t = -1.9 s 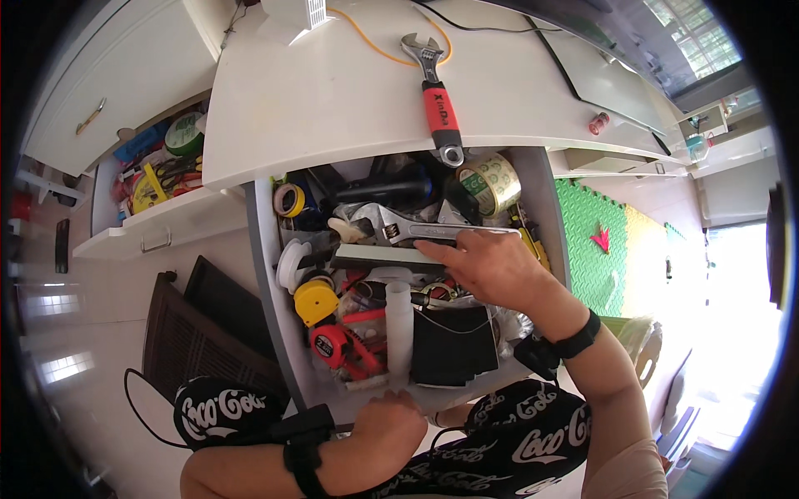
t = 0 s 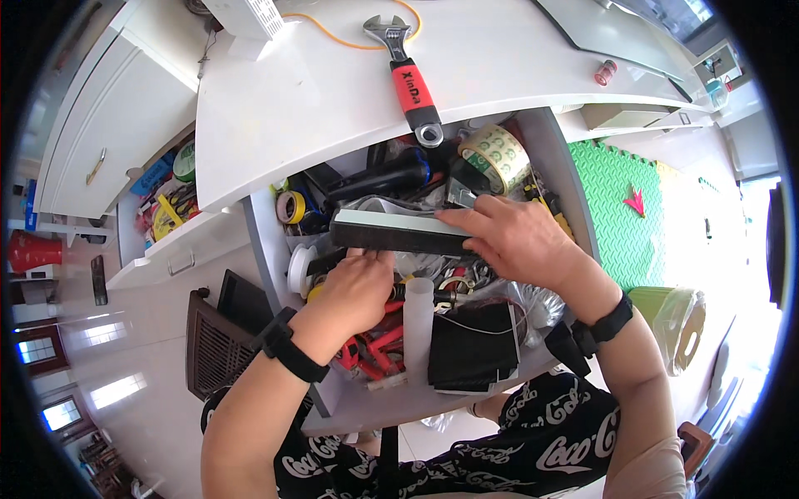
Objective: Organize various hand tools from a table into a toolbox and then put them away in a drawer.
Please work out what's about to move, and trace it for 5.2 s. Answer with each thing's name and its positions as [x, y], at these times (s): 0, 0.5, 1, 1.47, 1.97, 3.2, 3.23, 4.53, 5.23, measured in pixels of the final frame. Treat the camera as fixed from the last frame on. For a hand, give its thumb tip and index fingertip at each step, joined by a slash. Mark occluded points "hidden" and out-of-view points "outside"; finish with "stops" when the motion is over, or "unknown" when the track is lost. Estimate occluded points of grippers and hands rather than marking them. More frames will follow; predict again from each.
long black and pale green sharpening stone: [412, 233] [411, 235] [425, 214] [416, 222] [420, 221] [414, 227] [417, 227] [413, 229] [412, 266]
left hand: [369, 290]/[387, 263] [377, 315]/[395, 289] [391, 288]/[416, 262] [404, 266]/[426, 245] [374, 302]/[392, 287] [408, 306]/[444, 287] [407, 308]/[441, 291] [402, 310]/[387, 291] [376, 335]/[363, 291]
right hand: [476, 245]/[448, 213] [469, 249]/[448, 219] [492, 228]/[471, 196] [487, 231]/[466, 200] [490, 232]/[471, 202] [483, 239]/[464, 210] [485, 239]/[466, 210] [482, 241]/[469, 212] [477, 268]/[452, 245]

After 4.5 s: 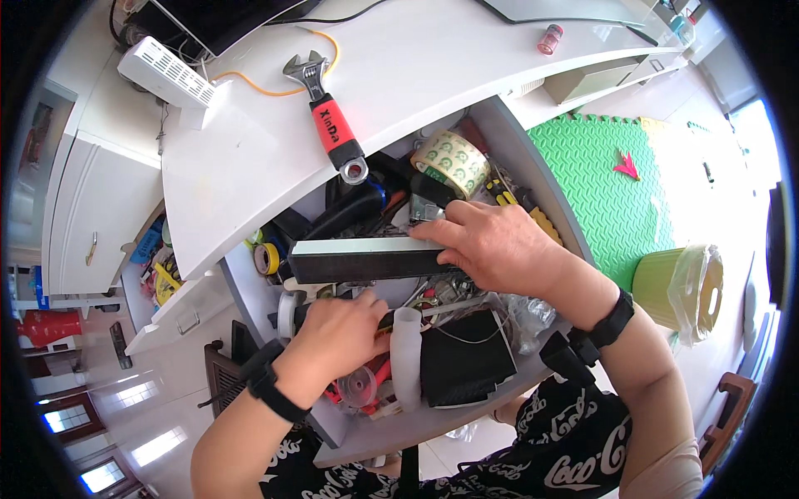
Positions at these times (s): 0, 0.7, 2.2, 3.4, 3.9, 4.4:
long black and pale green sharpening stone: [377, 259] [383, 295] [378, 281] [381, 285] [382, 283] [348, 293]
white and blue glue box: hidden hidden hidden [281, 311] [300, 313] [342, 331]
left hand: [389, 337]/[370, 322] [367, 365]/[346, 325] [339, 331]/[335, 318] [260, 320]/[278, 307] [295, 322]/[298, 311] [331, 358]/[342, 341]
right hand: [449, 258]/[427, 231] [451, 285]/[419, 268] [451, 278]/[434, 256] [453, 284]/[430, 262] [452, 281]/[432, 263] [401, 327]/[368, 277]

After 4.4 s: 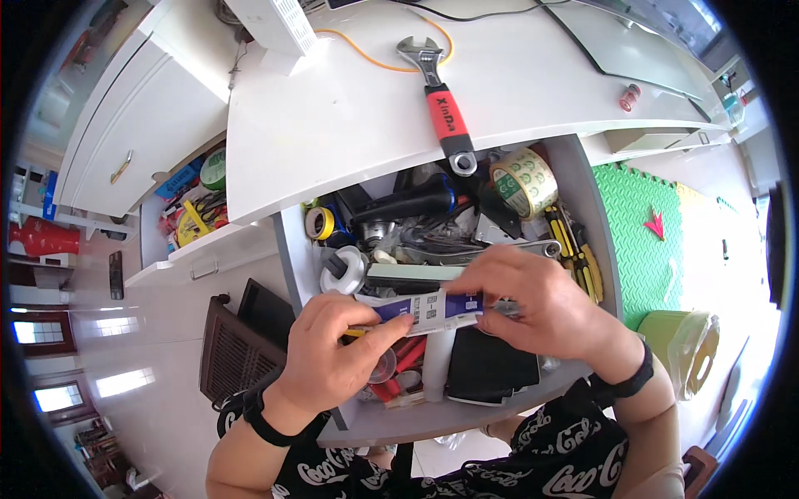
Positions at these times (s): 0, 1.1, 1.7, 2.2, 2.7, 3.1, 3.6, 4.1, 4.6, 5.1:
long black and pale green sharpening stone: [434, 276] [434, 276] [434, 276] [434, 276] [461, 276] [451, 275] [440, 289] [439, 283] [438, 277] [464, 274]
white and blue glue box: [424, 312] [412, 325] [415, 329] [423, 335] [401, 351] stops
left hand: [384, 338]/[409, 322] [415, 350]/[410, 294] [410, 344]/[414, 303] [422, 358]/[427, 310] [406, 338]/[420, 290] [386, 282]/[398, 262] [387, 311]/[392, 295] [384, 304]/[386, 290] [382, 298]/[383, 285] [392, 321]/[395, 285]
right hand: [472, 319]/[456, 265] [447, 314]/[448, 321] [442, 323]/[436, 314] [450, 329]/[445, 330] [522, 294]/[515, 264] [523, 286]/[517, 271] [519, 287]/[512, 277] [517, 280]/[505, 267] [515, 270]/[502, 256] [551, 272]/[542, 228]

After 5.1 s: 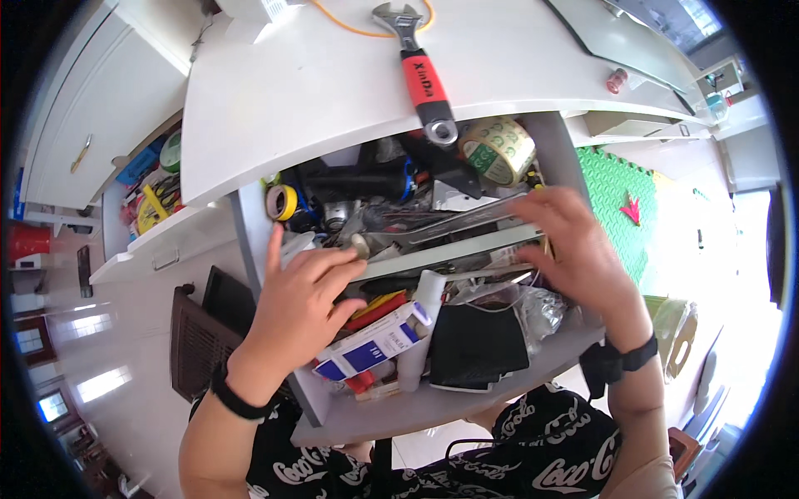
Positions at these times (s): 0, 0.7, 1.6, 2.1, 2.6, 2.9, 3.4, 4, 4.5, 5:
red-handled adjustable wrench: [419, 72] [419, 72] [460, 84] [476, 205] [440, 165] [422, 151] [415, 140] hidden hidden hidden
long black and pale green sharpening stone: [437, 254] [405, 183] [405, 183] [405, 183] [405, 183] [405, 183] [405, 183] hidden hidden hidden
wide white drawer with gray sides: [415, 277] [432, 265] [421, 244] [418, 243] [418, 243] [418, 243] [414, 231] [426, 193] [413, 178] [404, 165]
left hand: [358, 308]/[360, 269] [426, 418]/[468, 396] [413, 363]/[446, 323] [414, 361]/[445, 320] [422, 364]/[446, 320] [424, 362]/[446, 321] [409, 339]/[432, 295] [356, 291]/[337, 194] [339, 240]/[297, 152] [329, 203]/[297, 127]
right hand: [529, 252]/[520, 206] [586, 255]/[597, 254] [505, 131]/[492, 155] [545, 225]/[537, 230] [502, 170]/[503, 180] [484, 138]/[493, 132] [534, 203]/[530, 160] [506, 221]/[520, 152] [492, 211]/[500, 139] [487, 170]/[505, 107]

